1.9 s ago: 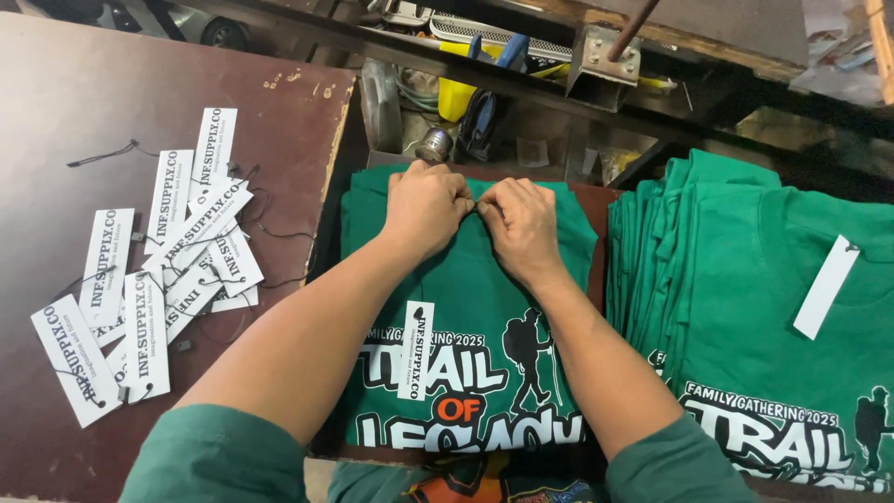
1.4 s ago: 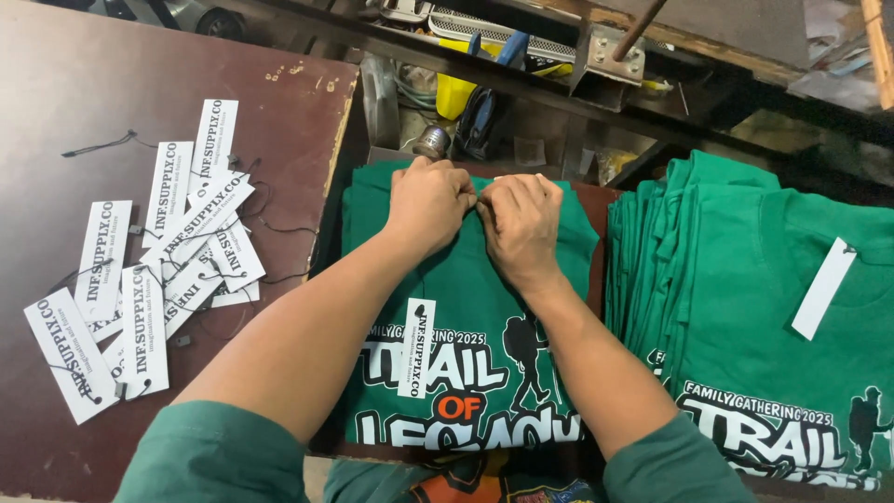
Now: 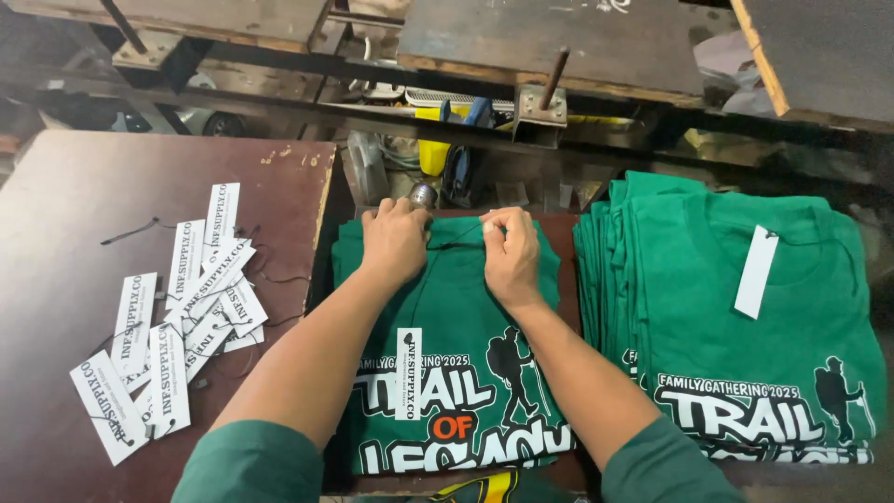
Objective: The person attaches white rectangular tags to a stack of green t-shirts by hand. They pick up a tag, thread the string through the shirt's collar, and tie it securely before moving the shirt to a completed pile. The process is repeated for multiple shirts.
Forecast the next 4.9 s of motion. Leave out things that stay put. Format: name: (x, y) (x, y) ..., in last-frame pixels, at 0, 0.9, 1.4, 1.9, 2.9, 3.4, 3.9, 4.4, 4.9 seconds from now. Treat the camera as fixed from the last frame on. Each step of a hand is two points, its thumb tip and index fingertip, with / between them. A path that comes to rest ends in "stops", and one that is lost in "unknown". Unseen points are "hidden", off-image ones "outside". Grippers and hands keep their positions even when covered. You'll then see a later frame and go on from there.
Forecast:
green printed t-shirt: (447, 342) (447, 342) (447, 342) (447, 342) (459, 334) (672, 303) (753, 326) (743, 322) (743, 322)
white tag with black string: (408, 373) (446, 278) (446, 278) (446, 278) (446, 278) (614, 219) (785, 206) (786, 206) (762, 190)
left hand: (425, 235)/(426, 222) (423, 217)/(414, 211) (468, 215)/(462, 211) (544, 440)/(542, 395) (496, 442)/(507, 399) (638, 438)/(649, 402) (776, 441)/(799, 386) (750, 412)/(731, 348) (711, 422)/(719, 360)
right hand: (490, 224)/(492, 235) (608, 244)/(613, 251) (598, 262)/(591, 256) (602, 292)/(591, 289) (522, 274)/(533, 224) (751, 226)/(808, 146) (847, 296)/(859, 244) (827, 222)/(833, 200) (790, 217)/(784, 187)

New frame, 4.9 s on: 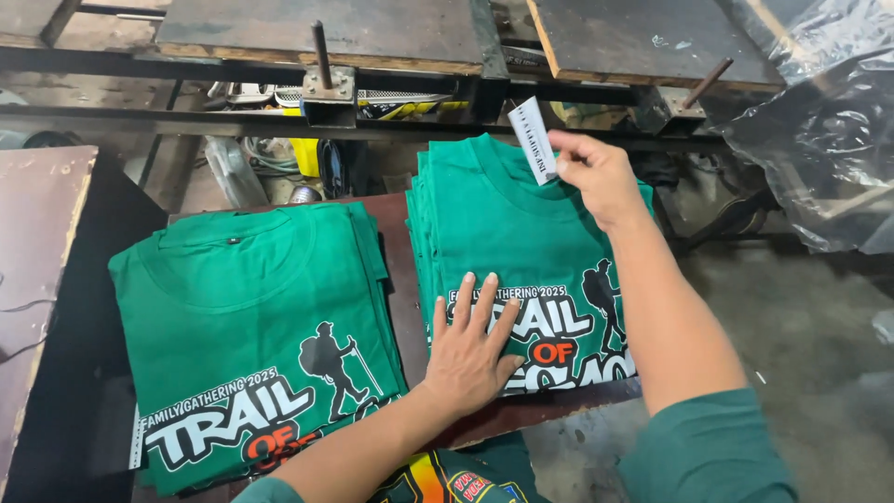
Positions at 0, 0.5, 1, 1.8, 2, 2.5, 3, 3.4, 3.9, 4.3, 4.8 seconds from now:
white tag with black string: (534, 141) (564, 225) stops
left hand: (521, 360)/(514, 302) (542, 342)/(535, 288) (557, 331)/(537, 261) (463, 218)/(439, 167) (336, 213)/(301, 174) outside outside outside outside outside outside
right hand: (556, 162)/(548, 135) (593, 186)/(587, 165) (582, 202)/(573, 175) (540, 171)/(540, 150) (486, 147)/(487, 118) (120, 223)/(104, 209) (133, 239)/(118, 231) (131, 237)/(119, 230) (130, 236)/(121, 228) (132, 236)/(125, 230) (56, 265)/(35, 248)

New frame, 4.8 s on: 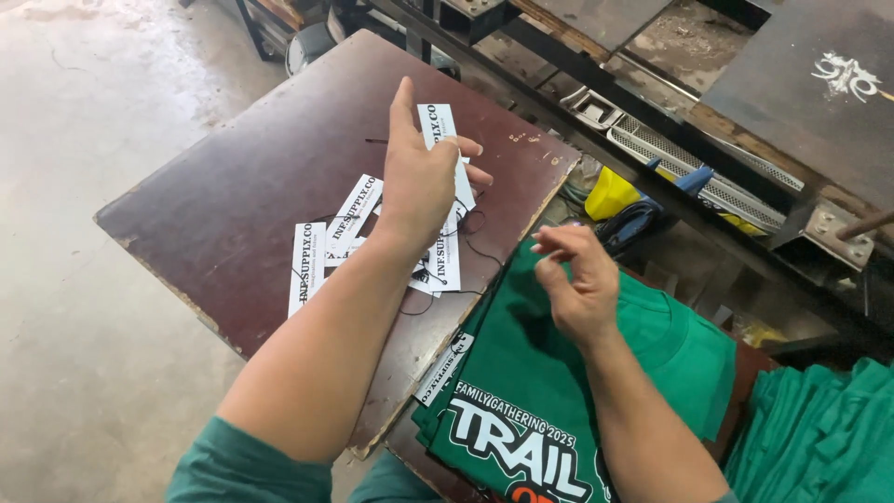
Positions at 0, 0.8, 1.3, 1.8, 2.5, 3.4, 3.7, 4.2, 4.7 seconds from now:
white tag with black string: (444, 158) (503, 187) (489, 177) (527, 197) (593, 357) (586, 344) stops
left hand: (446, 152)/(403, 84) (508, 168)/(467, 118) (487, 162)/(445, 113) (535, 187)/(497, 118) (613, 299)/(611, 298) (629, 301)/(636, 278) (626, 301)/(627, 297) (609, 274)/(609, 276) (603, 280)/(594, 276)
right hand: (544, 257)/(541, 235) (504, 289)/(504, 256) (525, 276)/(516, 269) (577, 289)/(572, 289) (635, 302)/(635, 302) (633, 294)/(650, 288) (634, 300)/(649, 291) (635, 297)/(636, 284) (616, 290)/(622, 295)

